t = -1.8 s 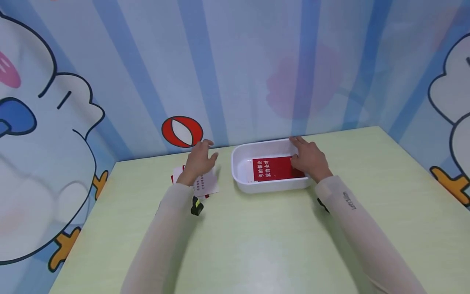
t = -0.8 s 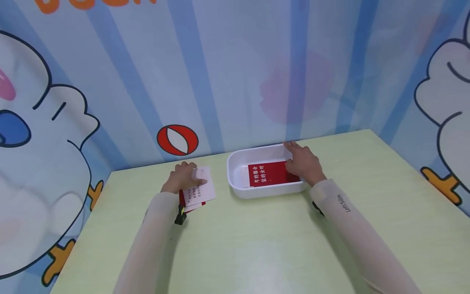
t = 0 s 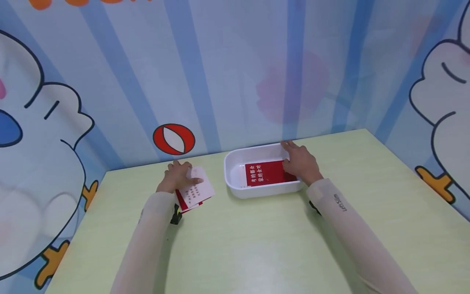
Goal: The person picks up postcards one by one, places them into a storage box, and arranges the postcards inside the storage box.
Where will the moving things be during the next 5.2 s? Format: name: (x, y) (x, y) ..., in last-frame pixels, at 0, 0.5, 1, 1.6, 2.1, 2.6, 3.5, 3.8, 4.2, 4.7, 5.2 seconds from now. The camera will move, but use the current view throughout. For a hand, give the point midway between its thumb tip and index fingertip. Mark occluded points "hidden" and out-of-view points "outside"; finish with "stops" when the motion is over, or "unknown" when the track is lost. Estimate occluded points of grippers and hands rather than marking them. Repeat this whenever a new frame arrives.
white postcard with small red text: (195, 187) (197, 185) (197, 180) (208, 174) (219, 169) (237, 166) (252, 160) (258, 160) (261, 167) (263, 167) (265, 169)
left hand: (198, 173) (198, 169) (196, 159) (201, 153) (208, 148) (218, 146) (231, 149) (237, 150) (241, 153) (243, 155) (245, 159)

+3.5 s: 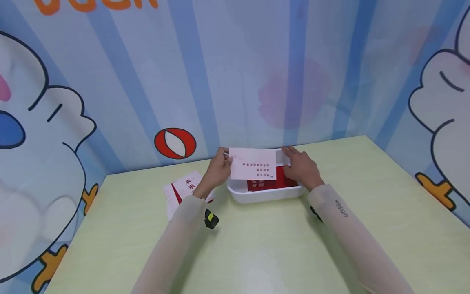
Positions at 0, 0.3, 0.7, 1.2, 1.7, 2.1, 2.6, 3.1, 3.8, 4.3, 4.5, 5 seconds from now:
white postcard with small red text: (253, 164) (259, 164) (262, 172) (264, 172) (266, 174) (267, 175) (267, 175) (266, 176) (262, 178) stops
left hand: (232, 153) (238, 154) (242, 158) (244, 160) (246, 164) (246, 163) (245, 164) (244, 166) (241, 168) (240, 170) (240, 170) (242, 165)

